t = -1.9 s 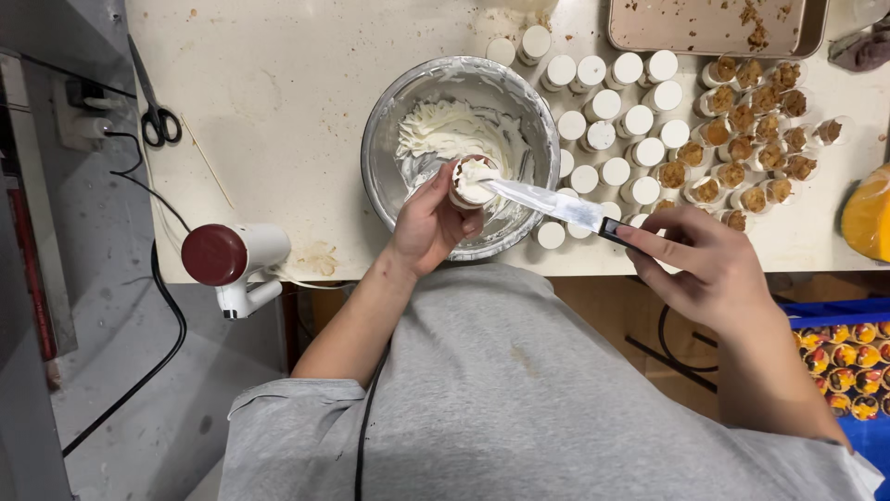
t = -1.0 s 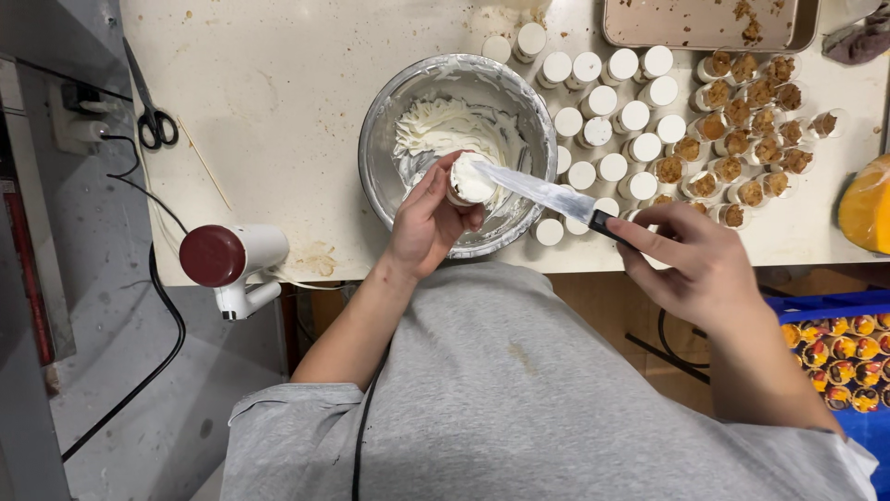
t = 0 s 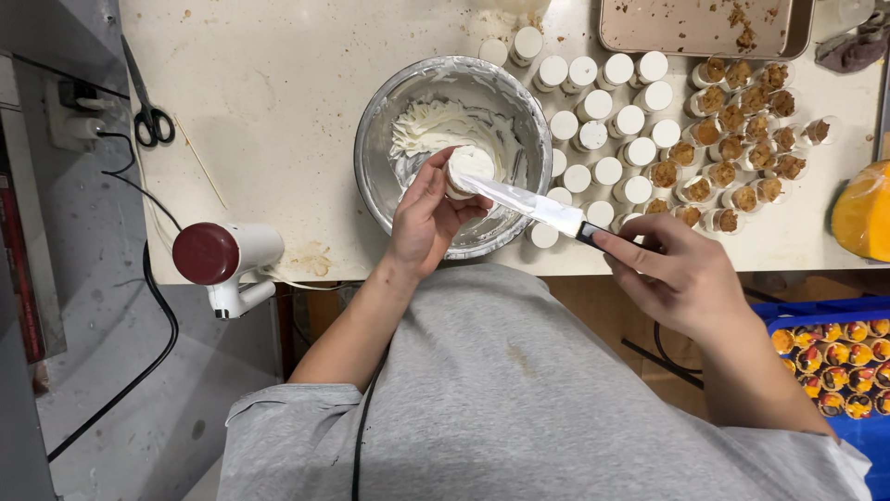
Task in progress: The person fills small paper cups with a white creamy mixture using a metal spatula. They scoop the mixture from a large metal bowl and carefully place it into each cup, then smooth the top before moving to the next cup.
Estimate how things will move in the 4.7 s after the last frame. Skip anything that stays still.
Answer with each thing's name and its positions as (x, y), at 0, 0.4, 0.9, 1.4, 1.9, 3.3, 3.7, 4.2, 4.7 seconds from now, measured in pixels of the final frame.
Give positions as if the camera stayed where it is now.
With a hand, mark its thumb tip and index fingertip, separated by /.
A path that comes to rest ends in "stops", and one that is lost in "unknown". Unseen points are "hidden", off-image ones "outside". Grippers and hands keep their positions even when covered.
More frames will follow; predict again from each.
black-handled metal spatula knife: (552, 213) (562, 210) (579, 200) (530, 197) (513, 219) (509, 238) (515, 204) (504, 204) (495, 196)
small cream-topped dessert cup: (469, 171) (468, 177) (444, 165) (470, 169) (478, 167) (461, 186) (455, 181) (460, 188) (459, 193)
left hand: (436, 169)/(460, 149) (434, 168)/(468, 160) (412, 158)/(449, 155) (444, 173)/(454, 144) (452, 170)/(462, 147) (430, 157)/(468, 170) (436, 155)/(477, 182) (438, 158)/(471, 180) (448, 160)/(471, 189)
right hand: (621, 262)/(599, 237) (625, 257)/(606, 230) (629, 248)/(623, 220) (562, 250)/(562, 219) (559, 271)/(550, 239) (558, 271)/(550, 244) (554, 246)/(551, 229) (557, 247)/(548, 223) (536, 240)/(533, 219)

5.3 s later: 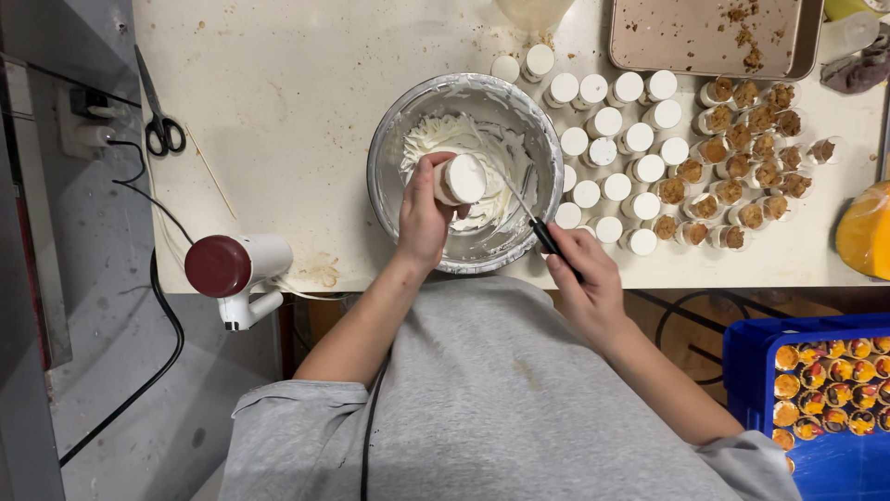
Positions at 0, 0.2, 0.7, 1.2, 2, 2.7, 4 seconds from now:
black-handled metal spatula knife: (526, 207) (510, 216) (532, 205) (515, 219) (544, 198) (519, 207) (543, 233)
small cream-topped dessert cup: (462, 180) (464, 176) (465, 185) (422, 156) (467, 184) (469, 204) (484, 221)
left hand: (420, 160)/(459, 160) (424, 161)/(457, 161) (430, 165)/(465, 165) (386, 144)/(431, 147) (428, 154)/(470, 162) (459, 177)/(473, 198) (460, 176)/(498, 207)
right hand: (550, 261)/(548, 226) (538, 267)/(534, 233) (568, 267)/(557, 235) (558, 271)/(548, 245) (578, 257)/(565, 223) (559, 245)/(555, 218) (572, 279)/(571, 250)

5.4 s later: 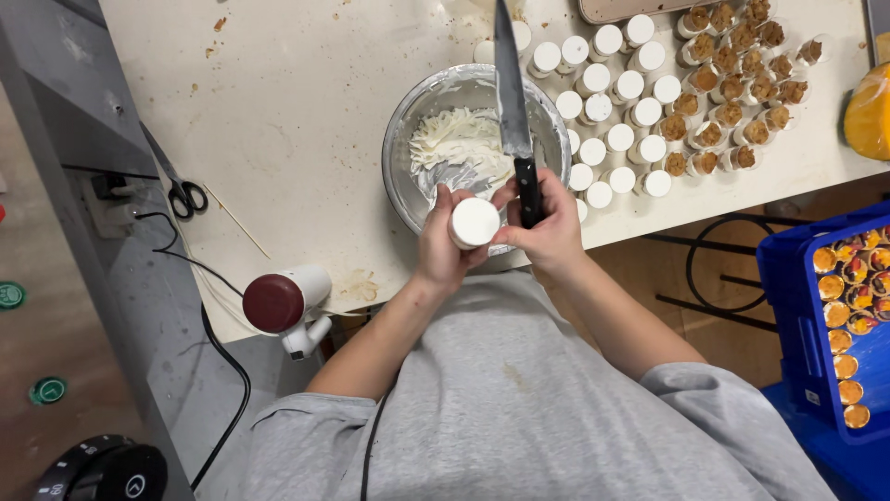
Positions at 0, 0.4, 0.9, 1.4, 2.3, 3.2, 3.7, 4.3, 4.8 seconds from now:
black-handled metal spatula knife: (516, 132) (477, 156) (442, 135) (543, 144) (586, 136) (789, 182) (823, 167) (830, 177) (815, 48)
small cream-topped dessert cup: (474, 223) (474, 254) (486, 283) (458, 184) (483, 203) (635, 129) (647, 62) (652, 65) (657, 67)
small dessert cup with brown crumb filling: (694, 21) (694, 21) (694, 21) (694, 21) (694, 21) (694, 21) (694, 21) (695, 34) (755, 99)
left hand: (433, 187)/(476, 206) (463, 197)/(492, 253) (494, 238)/(501, 271) (409, 178)/(447, 171) (445, 170)/(493, 197) (641, 152)/(633, 113) (645, 80)/(653, 45) (655, 62)/(672, 39) (700, 149)/(711, 101)
right hand: (493, 240)/(513, 187) (499, 260)/(493, 201) (480, 268)/(482, 196) (476, 212)/(510, 215) (507, 211)/(556, 202) (706, 217)/(719, 226) (749, 206)/(754, 214) (761, 212)/(764, 221) (736, 135)/(749, 136)

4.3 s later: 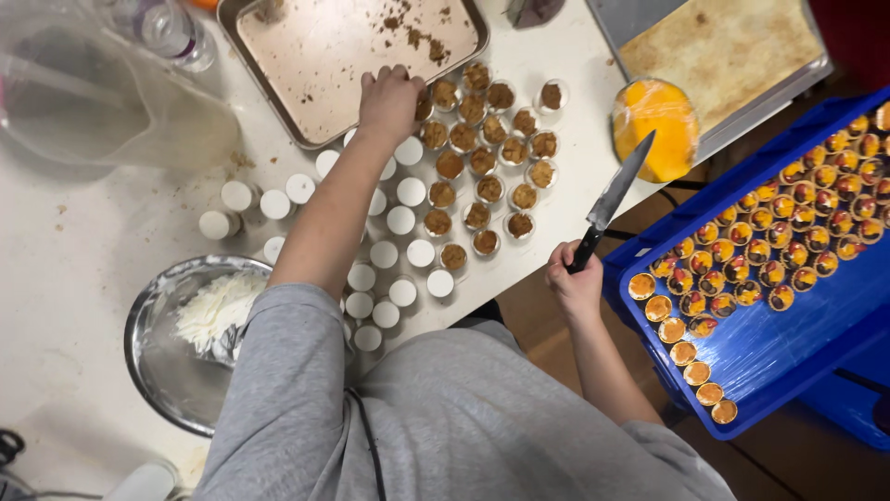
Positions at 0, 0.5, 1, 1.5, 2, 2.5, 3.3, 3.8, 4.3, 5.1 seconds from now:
black-handled metal spatula knife: (608, 205) (469, 152) (283, 317) (331, 336) (346, 371) (311, 314) (326, 374) (279, 368) (244, 411) (239, 437)
small dessert cup with brown crumb filling: (420, 104) (387, 275) outside (132, 448) (80, 481) (71, 495) (71, 484) (110, 467) (96, 496) (99, 493)
large metal mixing bowl: (222, 345) (222, 345) (222, 345) (222, 345) (170, 395) (163, 407) stops
left hand: (415, 125)/(420, 97) (418, 277)/(401, 233) (287, 445)/(244, 417) (172, 415)/(175, 385) (123, 449)/(133, 401) (136, 451)/(137, 405) (137, 438)/(134, 397) (178, 420)/(157, 399) (205, 434)/(148, 417) (204, 438)/(162, 408)
right hand: (553, 265)/(569, 261) (442, 257)/(463, 245) (312, 412)/(332, 386) (364, 366)/(387, 345) (360, 377)/(376, 359) (330, 322)/(336, 297) (346, 374)/(346, 360) (318, 390)/(312, 364) (302, 431)/(263, 424) (295, 468)/(259, 450)

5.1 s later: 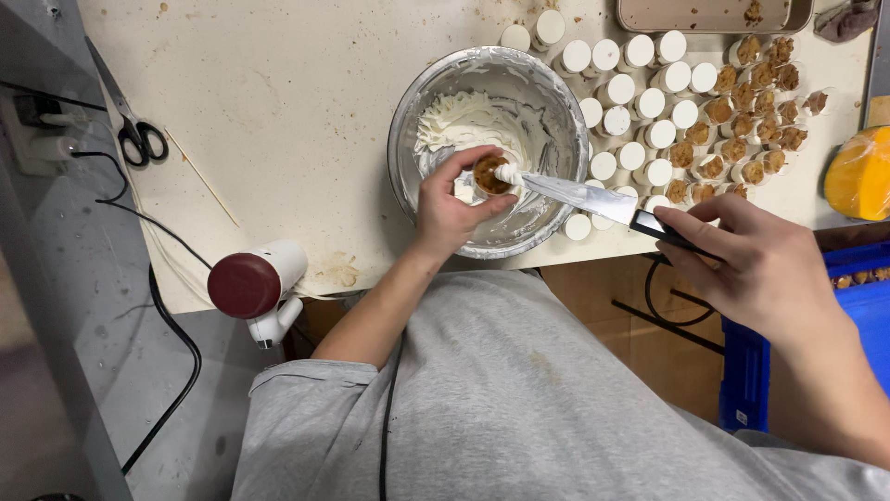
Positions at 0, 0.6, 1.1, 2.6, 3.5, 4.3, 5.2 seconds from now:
black-handled metal spatula knife: (605, 205) (602, 197) (603, 211) (549, 198) (552, 205) (569, 216) (598, 163)
small dessert cup with brown crumb filling: (492, 174) (498, 179) (502, 182) (478, 171) (490, 178) (473, 174) (410, 155)
left hand: (516, 199)/(499, 150) (519, 204)/(502, 152) (521, 208)/(507, 156) (508, 195)/(473, 147) (516, 213)/(489, 155) (489, 210)/(477, 146) (416, 166)/(398, 131)
right hand: (671, 249)/(664, 215) (663, 246)/(669, 206) (703, 250)/(666, 220) (569, 252)/(557, 236) (574, 254)/(579, 222) (632, 278)/(611, 237) (635, 216)/(630, 180)

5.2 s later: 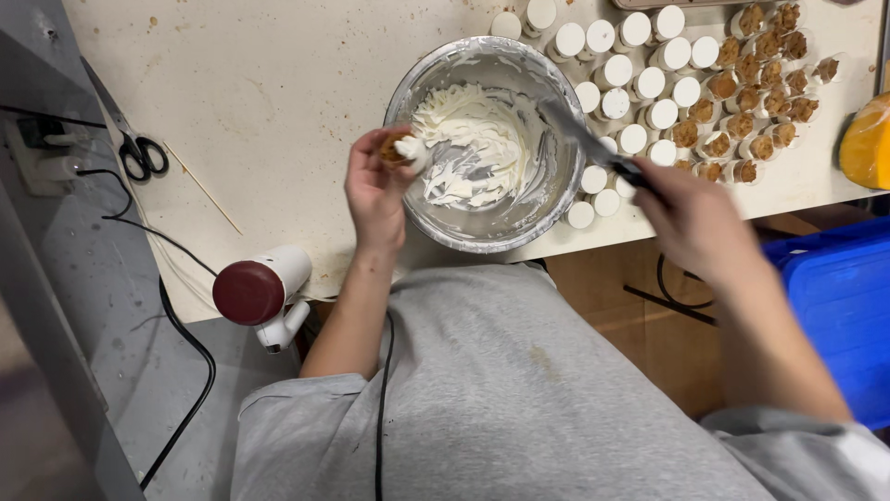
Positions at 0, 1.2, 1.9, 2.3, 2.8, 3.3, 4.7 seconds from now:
black-handled metal spatula knife: (595, 147) (467, 178) (474, 170) (541, 196) (561, 215) (567, 222) (602, 215)
small dessert cup with brown crumb filling: (403, 152) (386, 152) (382, 145) (424, 153) (473, 170) (471, 183) (497, 193)
left hand: (409, 163)/(389, 128) (391, 175)/(371, 131) (384, 167)/(369, 126) (409, 161)/(427, 128) (448, 169)/(481, 144) (439, 175)/(472, 156) (459, 166)/(504, 174)
right hand: (636, 199)/(629, 163) (491, 213)/(485, 186) (495, 207)/(490, 178) (569, 252)/(568, 216) (622, 278)/(599, 245) (631, 294)/(613, 247) (687, 267)/(656, 230)

